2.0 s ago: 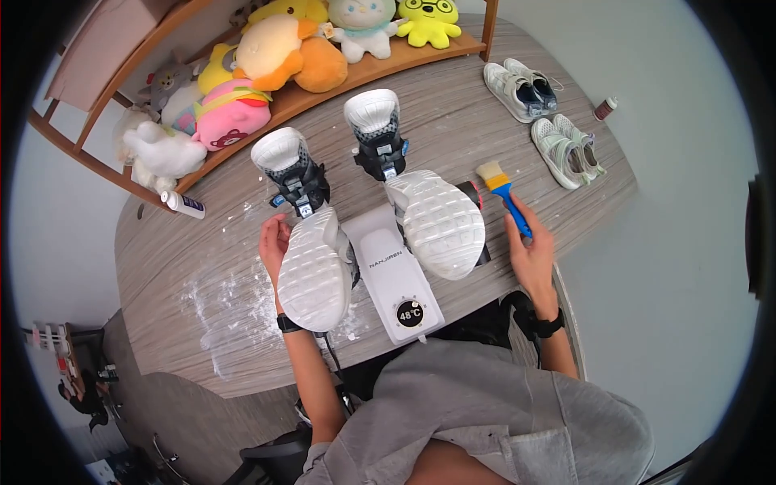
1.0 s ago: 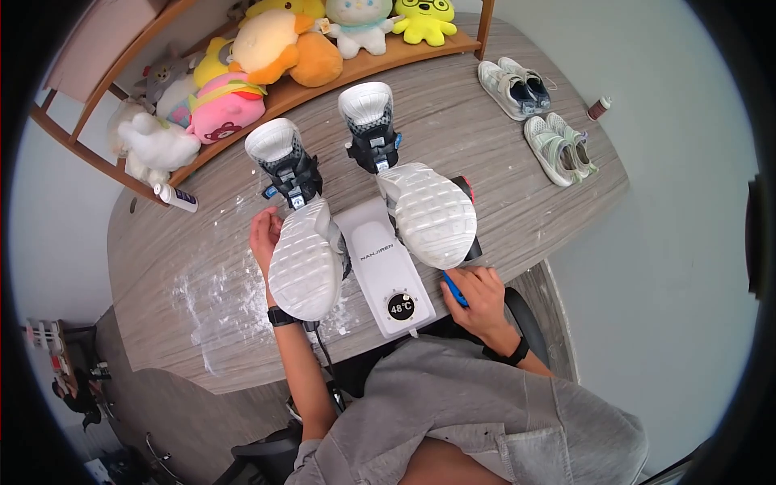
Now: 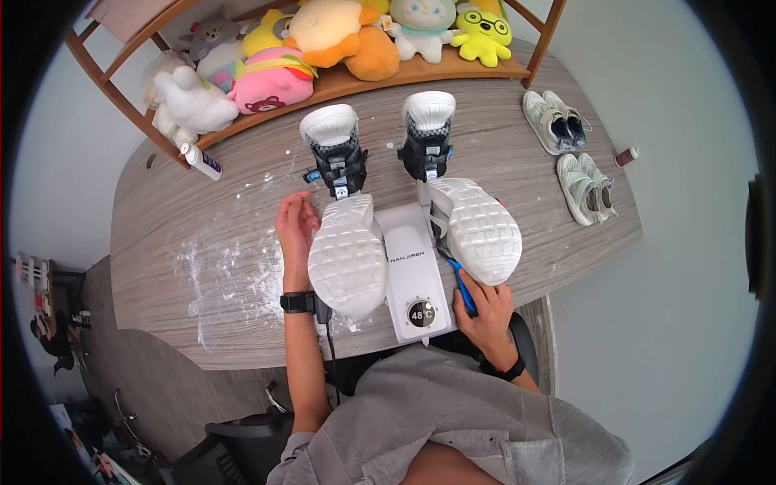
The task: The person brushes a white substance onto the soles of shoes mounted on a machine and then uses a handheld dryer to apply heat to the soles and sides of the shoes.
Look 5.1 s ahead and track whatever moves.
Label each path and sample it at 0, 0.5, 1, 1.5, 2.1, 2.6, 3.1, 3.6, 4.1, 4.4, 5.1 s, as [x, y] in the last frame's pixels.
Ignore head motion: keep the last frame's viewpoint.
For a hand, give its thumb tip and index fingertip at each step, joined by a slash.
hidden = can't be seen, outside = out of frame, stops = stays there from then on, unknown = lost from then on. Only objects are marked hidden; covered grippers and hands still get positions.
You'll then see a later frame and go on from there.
blue and yellow paintbrush: [456, 267] [456, 266] [479, 284] stops
black handheld dryer with red rim: [499, 216] [499, 216] [499, 212] [529, 229] [493, 330] [480, 330] [467, 325] [475, 317] [509, 273] [521, 239] [505, 231]
left hand: [295, 196]/[305, 192] [297, 195]/[309, 192] [299, 197]/[308, 194] [304, 198]/[310, 195] [296, 195]/[306, 191] [297, 196]/[307, 192] [296, 195]/[306, 192] [307, 209]/[312, 205] [336, 199]/[342, 195] [357, 210]/[361, 206] [364, 220]/[369, 217]
right hand: [462, 294]/[467, 281] [461, 294]/[463, 280] [479, 251]/[512, 230] [527, 257]/[533, 250] [469, 328]/[472, 312] [435, 324]/[443, 310] [435, 322]/[439, 309] [451, 322]/[454, 307] [504, 290]/[492, 283] [533, 250]/[513, 266] [518, 236]/[503, 260]

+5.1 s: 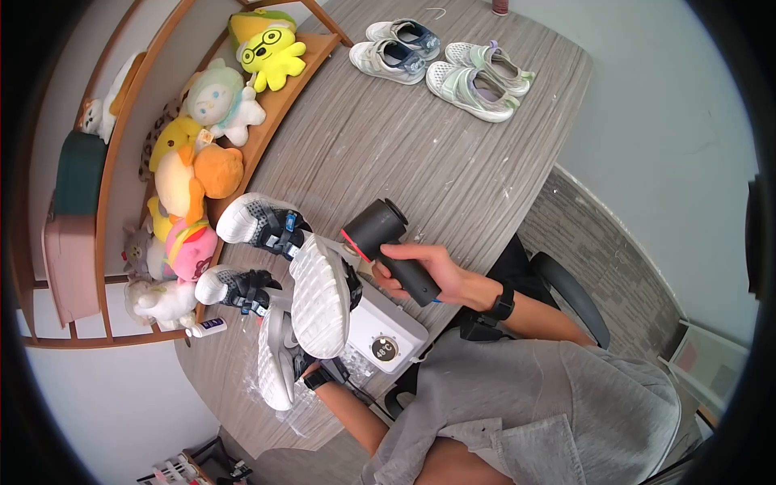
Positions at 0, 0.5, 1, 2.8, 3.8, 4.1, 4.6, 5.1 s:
black handheld dryer with red rim: [384, 240] [395, 262] [453, 345] [362, 349] [229, 353] [242, 324] [176, 352] [385, 385]
left hand: [306, 299]/[309, 292] [297, 295]/[302, 287] [274, 320]/[277, 311] unknown
right hand: [387, 244]/[393, 276] [398, 265]/[404, 297] [420, 375]/[413, 353] [374, 379]/[365, 347] [216, 360]/[253, 349] [228, 331]/[268, 318] [168, 396]/[207, 342] [397, 415]/[367, 402]

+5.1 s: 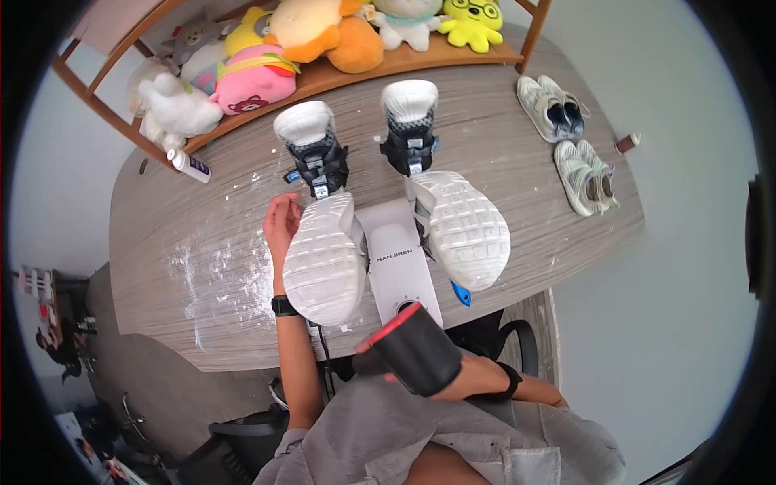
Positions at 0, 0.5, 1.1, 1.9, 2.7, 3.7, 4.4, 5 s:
black handheld dryer with red rim: [411, 350] [385, 333] [371, 323] [355, 334] [390, 334] [395, 290] [350, 377] [296, 312]
right hand: [402, 388]/[379, 360] [386, 355]/[370, 314] [371, 356]/[357, 329] [351, 356]/[337, 338] [366, 354]/[349, 315] [403, 318]/[359, 309] [337, 400]/[328, 363] [289, 344]/[296, 316]

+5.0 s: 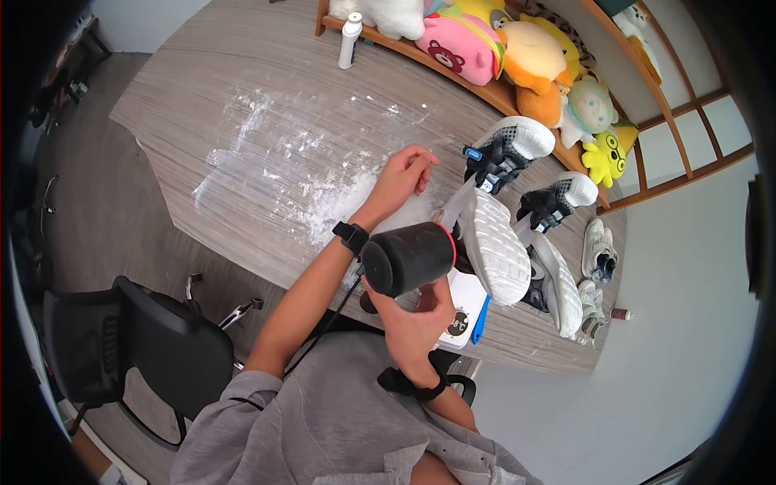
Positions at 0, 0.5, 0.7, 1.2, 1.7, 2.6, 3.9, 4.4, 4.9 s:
black handheld dryer with red rim: [406, 261] [406, 219] [406, 210] [402, 246] [397, 302] [577, 276] [639, 301] [615, 244] [596, 232]
right hand: [370, 284]/[401, 264] [376, 241]/[401, 245] [379, 232]/[401, 237] [374, 268]/[405, 273] [387, 319]/[423, 304] [586, 298]/[546, 287] [635, 325]/[618, 290] [607, 258]/[598, 239] [597, 257]/[595, 243]

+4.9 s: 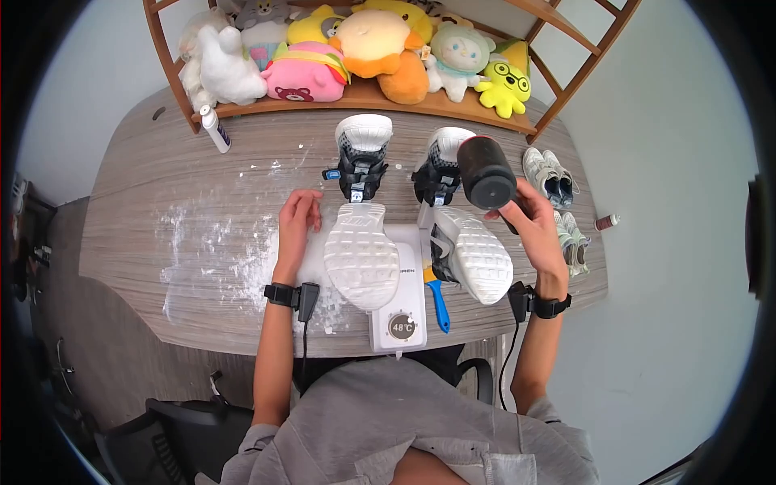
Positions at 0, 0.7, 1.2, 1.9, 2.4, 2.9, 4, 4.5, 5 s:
black handheld dryer with red rim: [487, 176] [469, 183] [466, 187] [483, 189] [504, 182] [492, 191] [531, 188] [436, 143] [412, 159]
left hand: [307, 195]/[320, 196] [309, 194]/[320, 195] [308, 194]/[320, 195] [310, 192]/[321, 195] [319, 197]/[323, 199] [335, 196]/[339, 198] [304, 193]/[314, 194] stops
right hand: [501, 200]/[495, 186] [490, 197]/[477, 196] [488, 200]/[476, 203] [502, 203]/[488, 210] [517, 201]/[485, 192] [505, 205]/[476, 204] [545, 199]/[511, 209] [458, 152]/[471, 178] [433, 169]/[453, 183]

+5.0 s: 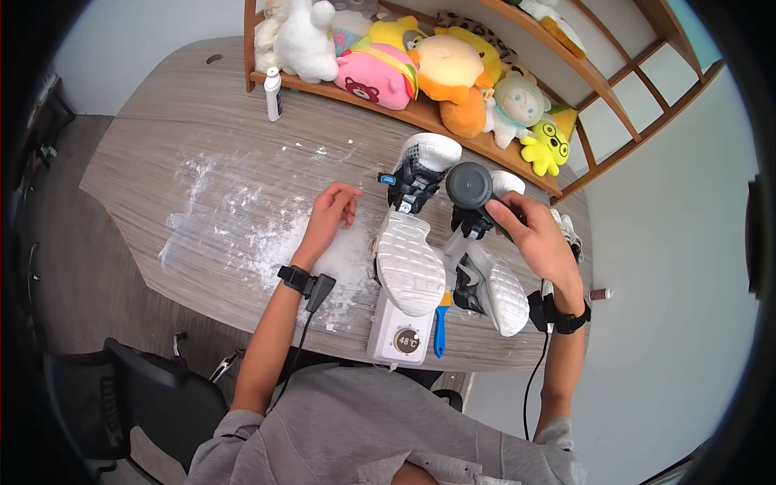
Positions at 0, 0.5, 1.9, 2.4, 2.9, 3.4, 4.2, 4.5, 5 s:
black handheld dryer with red rim: [474, 190] [460, 205] [434, 192] [426, 203] [482, 211] [473, 201] [454, 212] [454, 202] [375, 150]
right hand: [492, 205]/[500, 222] [480, 217]/[488, 225] [468, 209]/[463, 191] [457, 217]/[453, 217] [510, 222]/[511, 190] [497, 201]/[490, 178] [476, 213]/[466, 190] [487, 205]/[480, 175] [398, 144]/[447, 150]

